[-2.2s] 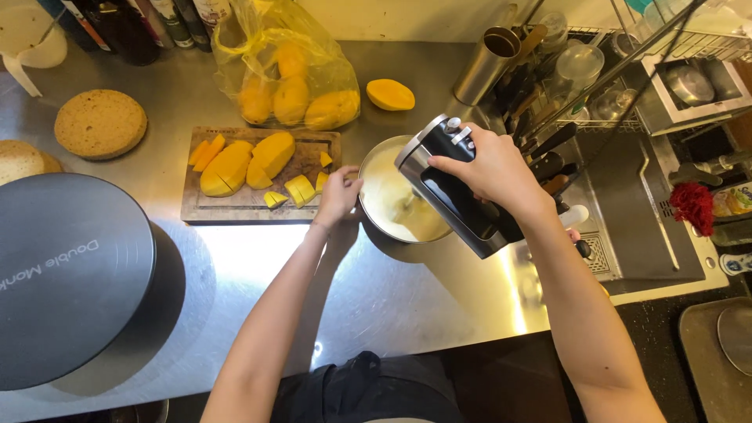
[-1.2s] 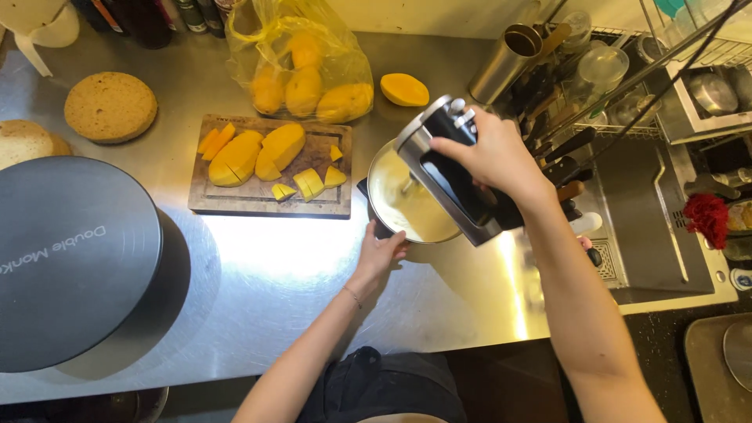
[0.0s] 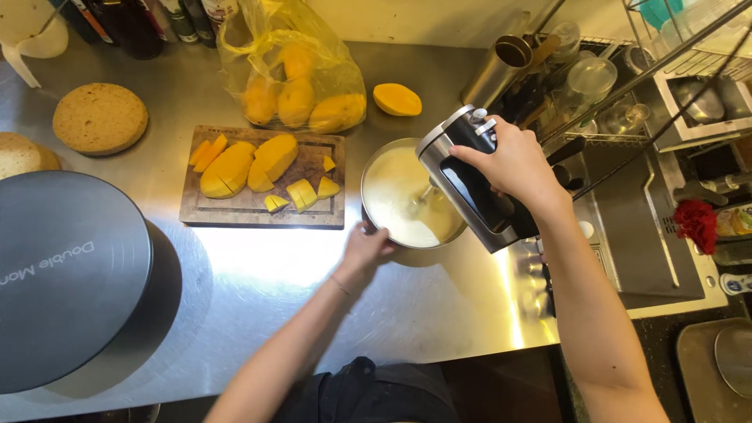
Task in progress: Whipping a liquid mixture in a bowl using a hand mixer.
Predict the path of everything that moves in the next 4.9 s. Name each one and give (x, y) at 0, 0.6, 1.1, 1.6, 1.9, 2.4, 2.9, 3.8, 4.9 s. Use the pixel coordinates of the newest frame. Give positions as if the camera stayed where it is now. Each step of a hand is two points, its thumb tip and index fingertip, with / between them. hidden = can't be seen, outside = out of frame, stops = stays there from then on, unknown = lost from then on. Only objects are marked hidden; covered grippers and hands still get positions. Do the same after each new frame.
black and silver hand mixer: (476, 181) (461, 181) (473, 189) (479, 188) (464, 182) (480, 186) (455, 177) (457, 176) (471, 193)
left hand: (388, 227)/(379, 220) (357, 198)/(349, 190) (352, 239)/(371, 253) (330, 261)/(363, 276) (341, 260)/(368, 273) (341, 261)/(366, 274) (359, 266)/(371, 269) (356, 272)/(367, 272) (355, 275)/(365, 275)
right hand: (452, 156)/(474, 141) (438, 144)/(461, 127) (447, 153)/(468, 133) (450, 160)/(472, 143) (450, 139)/(469, 135) (450, 158)/(470, 133) (444, 151)/(471, 135) (441, 140)/(469, 132) (450, 166)/(479, 151)

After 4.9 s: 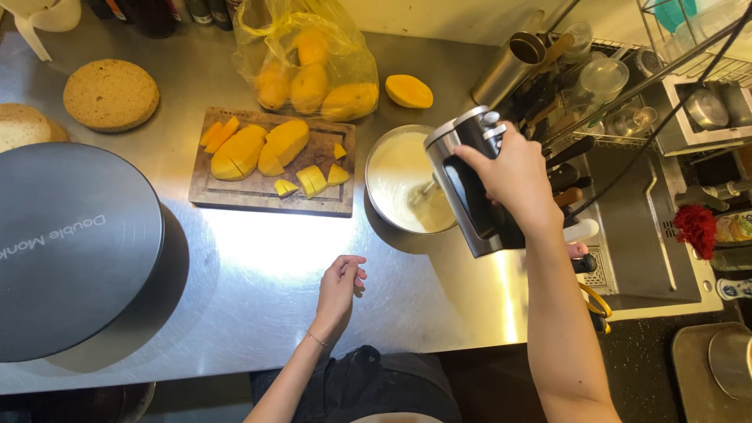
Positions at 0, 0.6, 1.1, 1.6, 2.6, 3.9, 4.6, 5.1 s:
black and silver hand mixer: (476, 181) (474, 173) (484, 177) (448, 172) (472, 175) (468, 151) (474, 172) (469, 165)
left hand: (355, 262)/(365, 263) (354, 263)/(364, 264) (354, 264)/(363, 266) (356, 267)/(366, 268) (361, 267)/(369, 268) (379, 214)/(364, 198) (370, 205)/(357, 186) (369, 164)/(376, 149)
right hand: (456, 153)/(485, 140) (450, 145)/(473, 134) (458, 147)/(483, 139) (432, 134)/(455, 126) (450, 136)/(473, 128) (453, 120)/(480, 120) (450, 150)/(476, 135) (446, 145)/(468, 128)

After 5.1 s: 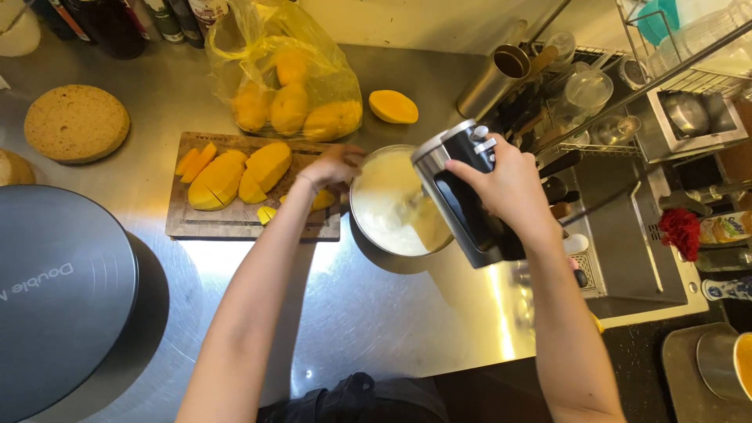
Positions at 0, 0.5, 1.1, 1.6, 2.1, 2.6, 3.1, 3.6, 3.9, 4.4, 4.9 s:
black and silver hand mixer: (468, 194) (461, 174) (460, 184) (451, 191) (467, 173) (472, 191) (468, 197) (458, 193) (464, 194) (492, 230) (450, 212)
left hand: (362, 182)/(368, 165) (404, 252)/(375, 242) (357, 209)/(352, 197) (380, 234)/(361, 219) (368, 224)/(353, 202) (377, 230)/(362, 211) (358, 219)/(356, 203) (359, 244)/(351, 232) (363, 254)/(350, 238) (355, 276)/(344, 258) (361, 281)/(352, 262)
right hand: (444, 175)/(466, 155) (449, 149)/(474, 142) (449, 156)/(473, 142) (445, 156)/(467, 143) (452, 144)/(481, 135) (446, 172)/(465, 155) (442, 176)/(465, 164) (444, 171)/(471, 158) (449, 172)/(477, 161) (472, 203)/(498, 176) (433, 187)/(457, 169)

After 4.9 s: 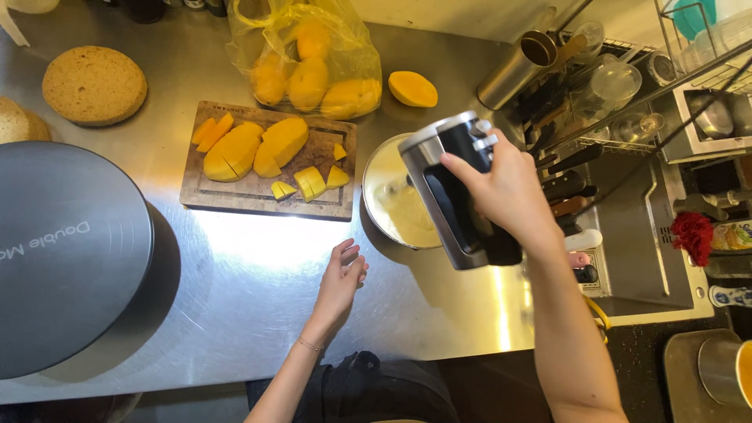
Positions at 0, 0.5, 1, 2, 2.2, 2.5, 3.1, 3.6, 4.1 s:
black and silver hand mixer: (459, 190) (473, 208) (473, 174) (476, 196) (457, 176) (476, 195) (476, 183) (461, 181) (476, 204)
left hand: (363, 259)/(354, 241) (363, 260)/(354, 242) (364, 263)/(355, 245) (381, 215)/(379, 221) (400, 238)/(401, 247) (392, 246)/(395, 254) (361, 247)/(370, 249) (364, 250)/(373, 251) (365, 256)/(372, 255)
right hand: (445, 163)/(470, 147) (456, 171)/(481, 156) (468, 141)/(496, 134) (462, 156)/(489, 141) (446, 147)/(471, 137) (467, 147)/(494, 151) (460, 154)/(490, 154) (454, 149)/(485, 132) (456, 166)/(479, 147)

